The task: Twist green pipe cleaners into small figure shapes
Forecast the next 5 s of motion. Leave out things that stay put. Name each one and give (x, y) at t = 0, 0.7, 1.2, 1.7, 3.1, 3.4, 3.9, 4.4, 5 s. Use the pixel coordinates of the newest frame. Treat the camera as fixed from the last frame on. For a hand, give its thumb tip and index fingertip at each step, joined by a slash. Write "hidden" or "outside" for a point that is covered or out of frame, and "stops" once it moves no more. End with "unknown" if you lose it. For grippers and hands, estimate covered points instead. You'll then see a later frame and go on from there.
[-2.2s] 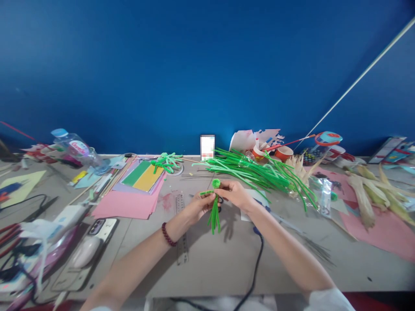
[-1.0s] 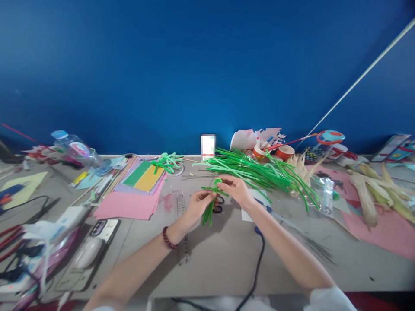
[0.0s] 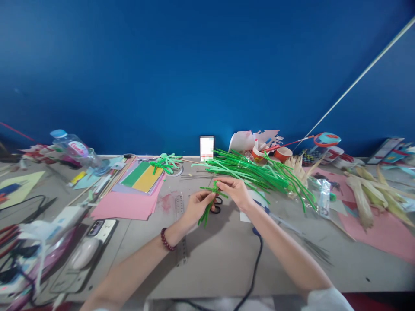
left hand: (218, 193)/(217, 199) (212, 192)/(214, 194) (209, 195)/(213, 194) (210, 193)/(213, 195) (215, 193)/(212, 196) stops
right hand: (217, 183)/(213, 180) (216, 192)/(213, 186) (215, 193)/(212, 188) (215, 195)/(211, 184) (220, 191)/(214, 187) (219, 190)/(213, 185) (219, 192)/(214, 187) (216, 190)/(212, 187) (217, 189)/(213, 185)

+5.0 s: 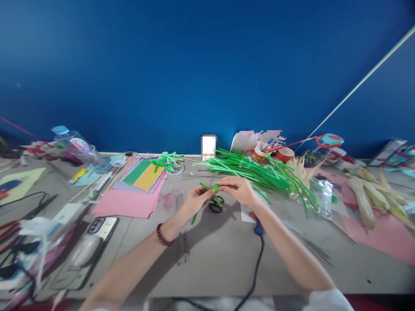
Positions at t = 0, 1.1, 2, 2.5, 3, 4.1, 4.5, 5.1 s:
left hand: (217, 190)/(214, 193) (220, 196)/(216, 202) (218, 194)/(218, 198) (219, 192)/(216, 198) (220, 197)/(219, 199) (218, 193)/(217, 195) (217, 189)/(219, 195) (219, 191)/(220, 197)
right hand: (219, 188)/(215, 184) (221, 200)/(214, 187) (224, 190)/(218, 180) (222, 193)/(214, 182) (224, 196)/(218, 195) (221, 190)/(215, 181) (221, 184)/(216, 180) (216, 188)/(215, 186)

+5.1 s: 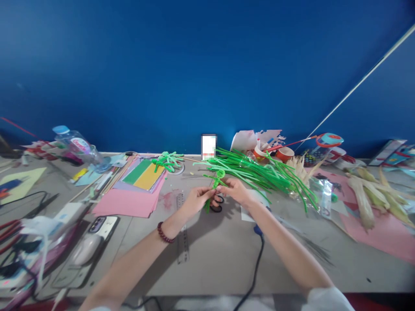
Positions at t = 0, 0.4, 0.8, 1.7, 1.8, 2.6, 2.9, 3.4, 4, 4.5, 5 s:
green pipe cleaner stick figure: (215, 186) (217, 187) (216, 185) (218, 188) (219, 187) (214, 184) (215, 184) (212, 183) (206, 182) (200, 181) (198, 178)
left hand: (219, 190)/(220, 196) (219, 192)/(221, 198) (218, 189)/(222, 196) (220, 194)/(225, 200) (220, 193)/(225, 199) (220, 195)/(219, 190) (218, 191)/(220, 191) (216, 189)/(219, 192) (213, 187)/(213, 185) (207, 183)/(205, 183) (204, 180)/(202, 180)
right hand: (216, 187)/(215, 185) (215, 187)/(216, 192) (218, 186)/(210, 184) (219, 185)/(216, 188) (220, 184)/(215, 187) (215, 186)/(213, 185) (216, 186)/(214, 186) (214, 188)/(214, 189) (215, 187)/(218, 197) stops

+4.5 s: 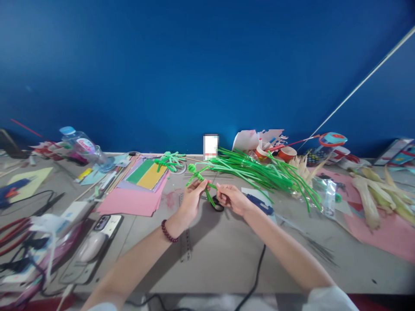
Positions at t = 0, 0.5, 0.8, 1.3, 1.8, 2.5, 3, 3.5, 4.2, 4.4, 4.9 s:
green pipe cleaner stick figure: (202, 181) (200, 177) (198, 175) (216, 184) (219, 183) (215, 182) (209, 182) stops
left hand: (209, 182)/(207, 183) (206, 179)/(204, 179) (205, 177)/(204, 177) (220, 190)/(223, 193) (224, 196)/(226, 199) (217, 191)/(215, 203) (212, 185)/(209, 184) (213, 186)/(211, 187) (213, 184)/(211, 185) (213, 185)/(212, 188) (211, 182)/(209, 183)
right hand: (218, 184)/(221, 196) (219, 186)/(218, 195) (226, 173)/(219, 188) (216, 186)/(211, 186) (218, 182)/(215, 185) (218, 187)/(213, 188) (217, 188)/(212, 185) (219, 189)/(215, 190) (217, 186)/(215, 185) stops

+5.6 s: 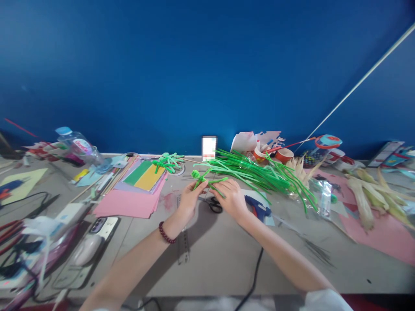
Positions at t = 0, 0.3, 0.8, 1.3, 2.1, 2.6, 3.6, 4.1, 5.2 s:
green pipe cleaner stick figure: (206, 182) (205, 182) (203, 180) (195, 177) (198, 183) (199, 183) (202, 182) (204, 182) (206, 181)
single green pipe cleaner: hidden hidden hidden hidden hidden (244, 158) (247, 189) (242, 189) (238, 188)
left hand: (208, 184)/(206, 184) (209, 185)/(204, 186) (205, 181)/(202, 183) (196, 175)/(195, 175) (199, 183)/(200, 182) (204, 188)/(203, 186) unknown
right hand: (212, 191)/(211, 188) (212, 191)/(209, 193) (211, 188)/(207, 197) (209, 214)/(207, 220) (226, 157)/(224, 154) (220, 145)/(217, 145) (212, 184)/(212, 187) (208, 185)/(209, 187) (208, 187)/(208, 190)

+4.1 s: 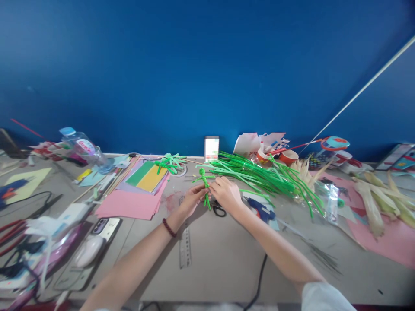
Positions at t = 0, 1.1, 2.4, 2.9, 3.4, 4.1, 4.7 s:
green pipe cleaner stick figure: (206, 184) (208, 183) (208, 183) (204, 183) (202, 181) (205, 179) (202, 176)
single green pipe cleaner: (245, 192) (241, 190) (241, 192) (239, 196) (240, 196) (243, 189) (235, 187)
left hand: (209, 190)/(211, 186) (209, 189)/(208, 183) (209, 189)/(207, 183) (208, 186)/(206, 182) (206, 183)/(202, 179) (208, 183)/(205, 178) (204, 180)/(202, 178)
right hand: (211, 187)/(212, 189) (211, 189)/(210, 191) (210, 190)/(209, 191) (207, 190)/(205, 193) (209, 188)/(207, 184) (215, 184)/(211, 182) (214, 185)/(212, 180)

